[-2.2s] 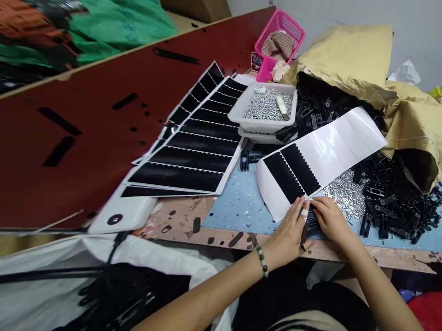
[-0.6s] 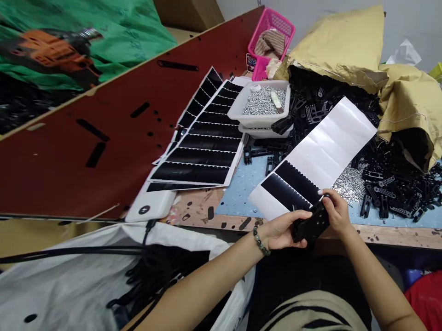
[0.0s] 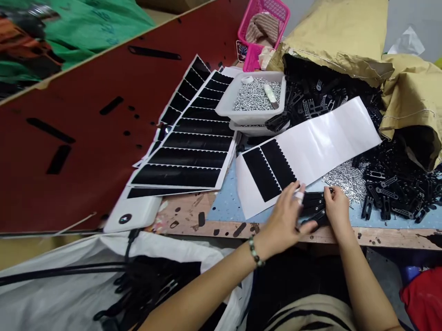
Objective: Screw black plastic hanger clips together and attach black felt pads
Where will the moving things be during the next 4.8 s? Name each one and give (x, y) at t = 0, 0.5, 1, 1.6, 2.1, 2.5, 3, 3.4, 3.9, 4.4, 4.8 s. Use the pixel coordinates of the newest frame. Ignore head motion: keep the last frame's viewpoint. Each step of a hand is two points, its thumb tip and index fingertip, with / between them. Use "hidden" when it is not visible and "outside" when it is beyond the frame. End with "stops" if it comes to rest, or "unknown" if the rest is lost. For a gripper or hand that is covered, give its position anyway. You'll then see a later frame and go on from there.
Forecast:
bunch of black plastic hanger clips: (314, 208) (308, 208) (311, 204) (312, 207) (311, 207) (310, 207) (309, 207) (311, 207) (311, 207) (304, 206) (308, 207)
left hand: (312, 216)/(306, 185) (310, 217)/(311, 183) (300, 213)/(301, 182) (301, 247)/(318, 233) (304, 248)/(316, 231) (299, 247)/(317, 228) (295, 242)/(304, 224) (299, 243)/(309, 221) (294, 244)/(306, 222) (289, 237)/(291, 215) (292, 240)/(299, 220)
right hand: (326, 187)/(324, 191) (320, 201)/(313, 190) (325, 205)/(324, 204) (324, 214)/(323, 215) (324, 214)/(325, 215) (310, 233)/(305, 220) (316, 212)/(315, 215) (315, 212)/(315, 215) (316, 211)/(320, 205) (308, 216)/(306, 219) (309, 209)/(307, 212)

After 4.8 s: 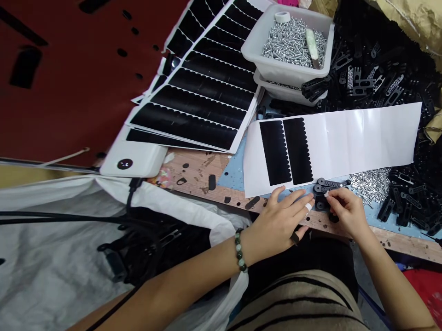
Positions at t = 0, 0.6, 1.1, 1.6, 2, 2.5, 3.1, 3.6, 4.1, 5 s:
left hand: (308, 225)/(318, 206) (308, 222)/(318, 204) (311, 225)/(321, 200) (332, 265)/(334, 198) (308, 220)/(316, 182) (321, 229)/(324, 197) (316, 221)/(327, 195) (322, 230)/(334, 201) (318, 202)/(325, 183) (321, 204)/(325, 186)
right hand: (329, 197)/(325, 199) (328, 195)/(333, 190) (330, 211)/(326, 198) (322, 231)/(320, 232) (341, 196)/(341, 200) (336, 187)/(338, 194) (335, 188)/(339, 195) (330, 217)/(327, 204) (345, 185)/(346, 191) (339, 179)/(341, 188)

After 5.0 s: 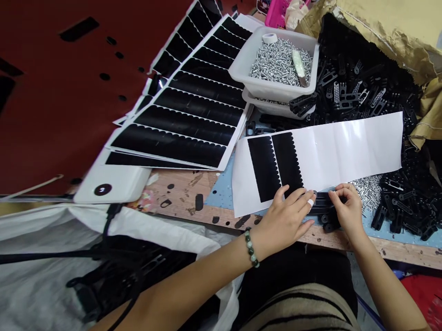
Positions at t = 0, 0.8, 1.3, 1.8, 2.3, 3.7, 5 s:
bunch of black plastic hanger clips: (324, 207) (330, 207) (328, 207) (330, 208) (329, 208) (326, 207) (336, 222)
left hand: (315, 218)/(319, 200) (316, 215)/(321, 197) (313, 210)/(323, 198) (313, 214)/(323, 198) (312, 213)/(322, 197) (306, 216)/(309, 214) (346, 248)/(339, 231)
right hand: (332, 192)/(334, 200) (339, 196)/(337, 195) (334, 194)/(332, 196) (333, 196)/(333, 196) (333, 192)/(334, 193) (342, 217)/(338, 215) (360, 223)/(353, 227)

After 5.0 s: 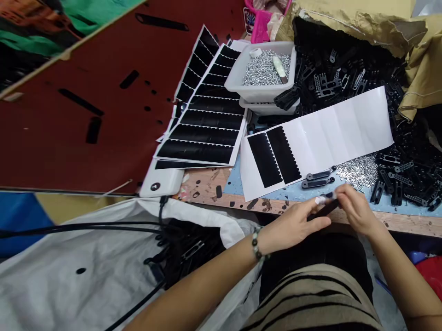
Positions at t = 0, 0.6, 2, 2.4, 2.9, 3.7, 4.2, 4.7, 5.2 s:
white backing sheet with two rows of black pads: (318, 143) (318, 143) (318, 143) (318, 143) (318, 143) (318, 143) (308, 141) (338, 79) (351, 83)
bunch of black plastic hanger clips: (322, 193) (331, 188) hidden hidden hidden hidden hidden hidden hidden
black plastic hanger clip: (287, 97) (287, 97) (287, 97) (282, 99) (331, 122) (325, 170) (319, 153) (303, 128) hidden
black plastic hanger clip: hidden hidden hidden hidden (344, 131) (355, 171) stops
left hand: (328, 211)/(328, 202) (333, 206)/(328, 173) (238, 220)/(233, 183) (285, 109)/(280, 99) (327, 125)/(325, 121) (336, 165)/(330, 175) (326, 153)/(325, 156) (302, 140)/(309, 134) (332, 109)/(334, 104)
right hand: (343, 191)/(339, 197) (338, 184)/(335, 177) (317, 147)/(312, 136) (337, 171)/(331, 166) (337, 140)/(340, 125) (411, 140)/(409, 135) (358, 126)/(365, 111) (394, 73)/(381, 78) (378, 92)/(378, 72)

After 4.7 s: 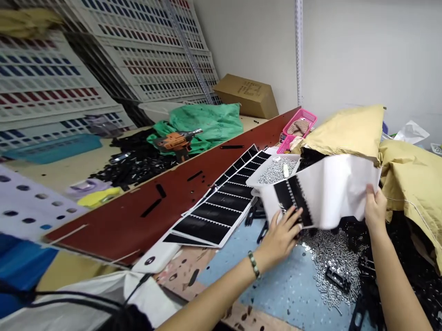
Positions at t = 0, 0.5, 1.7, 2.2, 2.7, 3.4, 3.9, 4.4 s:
white backing sheet with two rows of black pads: (321, 193) (328, 198) (359, 224) (350, 238) (311, 182) (280, 171) stops
black plastic hanger clip: (297, 223) hidden (354, 225) (351, 218) (293, 161) (288, 209) (297, 289) (309, 305)
left hand: (293, 235)/(302, 229) (326, 206)/(328, 200) (355, 228)/(357, 223) (354, 224)/(356, 223) (298, 162)/(298, 163) (293, 209)/(297, 208) (305, 298)/(305, 291) (307, 303)/(308, 301)
right hand: (367, 187)/(361, 187) (355, 200)/(354, 187) (394, 233)/(399, 230) (392, 261)/(395, 259) (393, 240)/(396, 235) (340, 255)/(344, 246) (308, 292)/(307, 286) (323, 266)/(323, 254)

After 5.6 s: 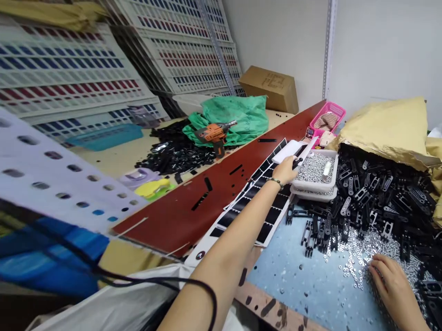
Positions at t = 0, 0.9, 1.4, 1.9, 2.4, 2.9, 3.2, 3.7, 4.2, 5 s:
white backing sheet with two rows of black pads: (294, 153) (269, 211) (279, 212) (282, 213) (281, 216) (279, 211) stops
black plastic hanger clip: (297, 163) (281, 254) (289, 251) (292, 197) (288, 202) (304, 222) (315, 237) (337, 266) (354, 299) (353, 305)
left hand: (297, 171)/(298, 159) (269, 259)/(279, 252) (296, 261)/(300, 245) (302, 199)/(294, 195) (294, 206)/(291, 202) (328, 186)/(332, 185) (323, 200)/(333, 186) (337, 275)/(343, 267) (349, 296)/(357, 298) (350, 299)/(356, 302)
right hand: (372, 271)/(369, 265) (373, 294)/(368, 285) (390, 298)/(383, 285) (382, 314)/(377, 301) (382, 318)/(375, 307) (388, 320)/(381, 309) (384, 315)/(376, 305) (354, 301)/(353, 301) (365, 315)/(360, 309) (365, 325)/(360, 322)

